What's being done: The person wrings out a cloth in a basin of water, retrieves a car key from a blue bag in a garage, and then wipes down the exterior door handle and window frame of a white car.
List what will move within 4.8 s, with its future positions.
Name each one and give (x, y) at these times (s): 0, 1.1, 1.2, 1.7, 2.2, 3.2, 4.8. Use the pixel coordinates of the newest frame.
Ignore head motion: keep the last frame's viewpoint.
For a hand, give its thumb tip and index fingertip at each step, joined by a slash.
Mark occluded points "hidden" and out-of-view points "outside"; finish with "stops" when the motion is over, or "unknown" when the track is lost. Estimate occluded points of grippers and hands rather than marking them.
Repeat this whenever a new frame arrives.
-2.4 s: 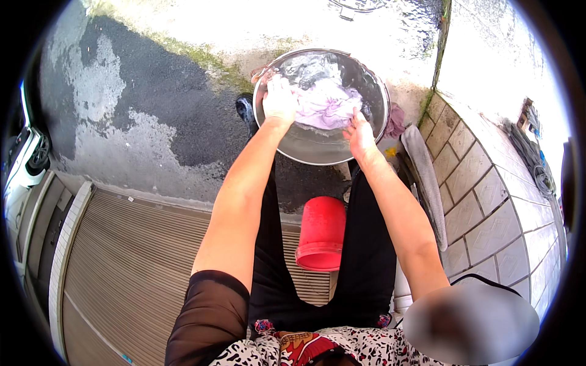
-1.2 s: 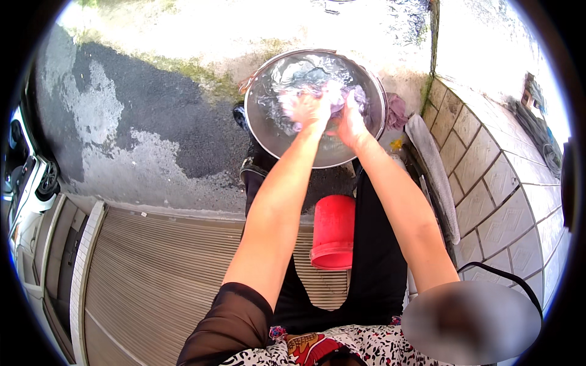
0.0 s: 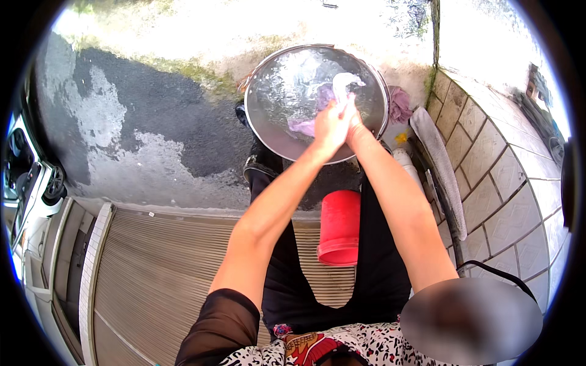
pink and white cloth: (331, 101) (301, 102) (312, 102) (303, 117) (299, 125) (323, 91) (308, 96)
left hand: (345, 109)/(337, 107) (303, 106)/(295, 88) (307, 111)/(298, 93) (275, 131)/(276, 130) (261, 143)/(242, 130) (330, 95)/(322, 98) (307, 88)/(277, 83)
right hand: (337, 93)/(317, 98) (325, 127)/(334, 115) (311, 135)/(314, 126) (333, 121)/(324, 123) (367, 156)/(354, 151) (321, 89)/(313, 85) (330, 92)/(328, 98)

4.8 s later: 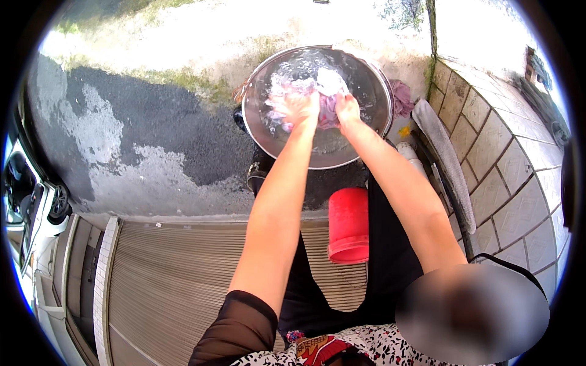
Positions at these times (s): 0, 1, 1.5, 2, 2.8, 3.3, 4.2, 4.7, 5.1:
pink and white cloth: (316, 95) (299, 100) (308, 139) (321, 107) (293, 156) (300, 152) (307, 122) (273, 188) (278, 206)
left hand: (315, 87)/(284, 82) (328, 117)/(297, 90) (321, 139)/(302, 93) (318, 143)/(320, 126) (269, 96)/(302, 89) (235, 130)/(270, 104) (304, 96)/(302, 111) (227, 105)/(286, 97) (228, 174)/(252, 192)
right hand: (338, 91)/(337, 96) (327, 109)/(329, 104) (323, 182)/(320, 182) (332, 104)/(321, 115) (302, 162)/(286, 162) (333, 148)/(280, 142) (298, 142)/(317, 134) (280, 204)/(263, 206) (291, 233)/(265, 215)

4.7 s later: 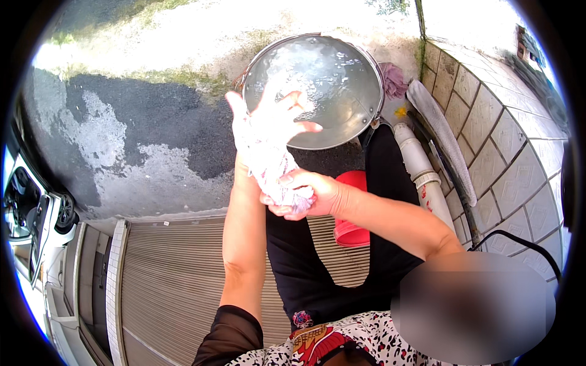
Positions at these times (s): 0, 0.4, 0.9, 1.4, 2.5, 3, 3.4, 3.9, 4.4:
pink and white cloth: (275, 165) (280, 176) (304, 151) (314, 122) (282, 173) (248, 152) (220, 123) (245, 152) (274, 170)
large metal basin: (312, 91) (312, 91) (312, 91) (312, 91) (316, 90) (281, 49) (262, 30) (282, 54) (310, 83)
left hand: (228, 95)/(280, 82) (234, 150)/(256, 166) (312, 116)/(309, 136) (314, 94)/(313, 107) (313, 154)/(307, 140) (282, 121)/(276, 109) (258, 88)/(247, 79) (281, 127)/(268, 112) (303, 147)/(295, 132)
right hand: (283, 179)/(267, 183) (294, 199)/(269, 188) (300, 175)/(305, 164) (299, 135)/(312, 126) (346, 138)/(341, 129) (325, 100)/(325, 101) (297, 64)/(299, 66) (321, 112)/(319, 112) (334, 137)/(326, 124)

